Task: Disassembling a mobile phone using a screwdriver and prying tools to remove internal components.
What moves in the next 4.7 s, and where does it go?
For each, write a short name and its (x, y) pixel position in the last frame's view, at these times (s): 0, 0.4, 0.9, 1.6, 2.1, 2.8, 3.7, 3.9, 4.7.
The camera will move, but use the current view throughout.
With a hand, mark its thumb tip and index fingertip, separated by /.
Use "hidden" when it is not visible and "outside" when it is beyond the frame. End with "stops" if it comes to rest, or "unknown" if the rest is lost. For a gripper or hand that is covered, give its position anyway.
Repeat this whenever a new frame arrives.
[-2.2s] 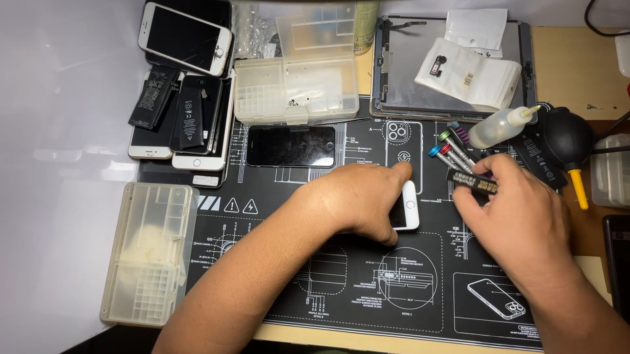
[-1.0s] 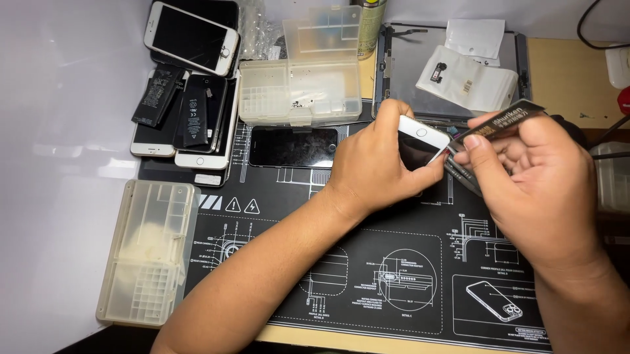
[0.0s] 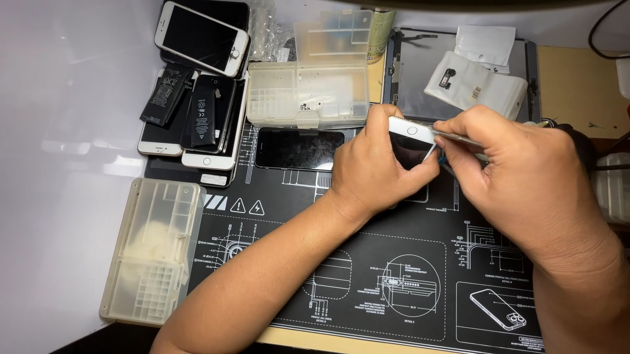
phone body with metal chassis: (407, 154) (408, 155) (413, 162) (418, 158) (431, 149) hidden hidden hidden hidden
white phone screen assembly: (408, 149) (409, 150) (415, 158) (419, 155) (434, 145) hidden hidden hidden hidden
flat black iShuriken pry tool: (461, 140) (463, 125) (482, 112) (496, 108) (508, 123) (507, 155) (493, 159) (490, 159) (464, 159)
left hand: (433, 153)/(395, 120) (434, 156)/(396, 119) (445, 163)/(403, 125) (447, 149)/(425, 129) (433, 144)/(436, 122) (440, 147)/(447, 129) (433, 144)/(434, 146) (435, 147)/(433, 146) (426, 144)/(427, 146)
right hand: (447, 141)/(442, 131) (448, 134)/(445, 123) (461, 136)/(458, 121) (458, 128)/(466, 118) (468, 135)/(484, 124) (474, 156)/(488, 147) (461, 167)/(473, 156) (457, 170)/(468, 156) (440, 178)/(440, 171)

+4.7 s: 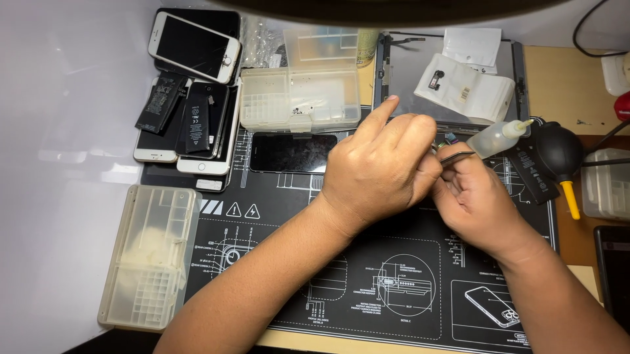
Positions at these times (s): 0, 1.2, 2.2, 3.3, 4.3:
phone body with metal chassis: hidden (423, 172) (413, 165) (415, 163) (414, 182)
flat black iShuriken pry tool: (455, 158) hidden hidden (479, 200) hidden
left hand: (413, 144)/(414, 146) (411, 148)/(420, 143) (409, 129)/(414, 132) (397, 137)/(399, 148) (399, 213)/(407, 161)
right hand: (432, 177)/(432, 170) (443, 179)/(435, 158) (449, 178)/(443, 160) (460, 180)/(456, 163) (459, 209)/(471, 143)

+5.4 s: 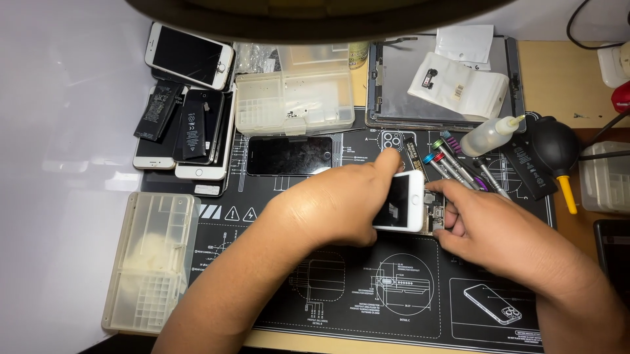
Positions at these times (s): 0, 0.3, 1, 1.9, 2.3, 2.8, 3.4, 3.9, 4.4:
phone body with metal chassis: (413, 210) (409, 213) (394, 216) (393, 228) (387, 221) (387, 219) (386, 225) (386, 226) (382, 223)
white phone screen assembly: (392, 202) (380, 200) (372, 198) (375, 198) (370, 197) stops
left hand: (365, 236)/(380, 189) (358, 237)/(368, 187) (350, 235)/(358, 185) (351, 234)/(359, 183) (346, 233)/(357, 179) (348, 235)/(357, 177) (350, 235)/(357, 178) (351, 237)/(357, 179) (345, 236)/(355, 178)
right hand: (441, 234)/(427, 194) (439, 235)/(428, 200) (384, 195)/(388, 197) (379, 200)/(380, 200) (381, 192)/(385, 199) (381, 198)/(387, 201) (382, 203)/(388, 203) (382, 201)/(387, 203) (380, 199)/(382, 198)

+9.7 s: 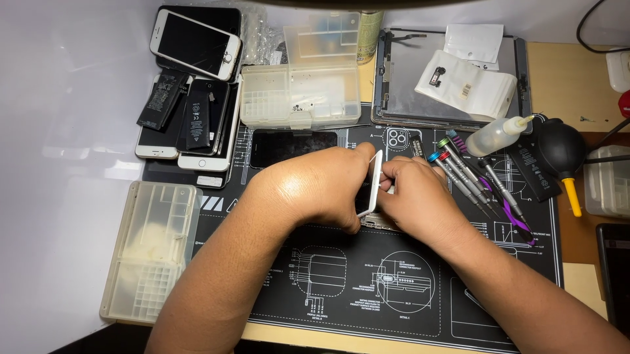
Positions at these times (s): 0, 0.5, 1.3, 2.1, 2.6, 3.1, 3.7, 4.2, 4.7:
white phone screen assembly: (368, 185) (369, 185) (363, 152) (252, 97) (264, 96) (266, 93) (265, 95) (269, 94) (267, 89)
left hand: (350, 230)/(360, 170) (350, 229)/(360, 171) (353, 197)/(357, 163) (241, 102)/(229, 85) (251, 89)/(237, 86) (254, 88)/(238, 83) (257, 91)/(241, 90) (285, 104)/(247, 98) (282, 99)/(247, 94)
right hand: (375, 193)/(384, 195) (378, 194)/(385, 195) (382, 168)/(381, 176) (376, 172)/(378, 176) (374, 179)/(376, 178) (369, 176)/(375, 181) (380, 168)/(381, 180) (381, 178)/(379, 179) (382, 177)/(380, 176)

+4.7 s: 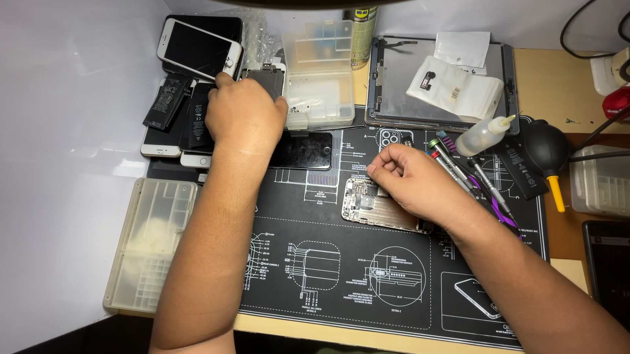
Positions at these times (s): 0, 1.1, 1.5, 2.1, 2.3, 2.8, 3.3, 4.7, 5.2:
phone body with metal chassis: (386, 207) (389, 210) (386, 214) (397, 214) (383, 213) stops
white phone screen assembly: (266, 92) (260, 106) stops
thin metal tweezers: hidden (339, 129) (339, 129) (339, 129) (346, 132) (369, 141) (396, 152) (436, 117) (470, 129)
left hand: (280, 102)/(247, 98) (361, 241)/(376, 173) (362, 207)/(373, 178) (371, 253)/(369, 204) (363, 152)/(365, 155) (349, 138)/(354, 139) (392, 117)/(384, 117) (396, 125)/(387, 114) (408, 146)/(412, 119)
right hand: (374, 175)/(372, 175) (464, 190)/(471, 198) (481, 188)/(498, 184) (438, 193)/(444, 201) (427, 188)/(438, 196) (422, 192)/(434, 194) (401, 167)/(410, 170) (435, 121)/(439, 103) (428, 132)/(438, 120)

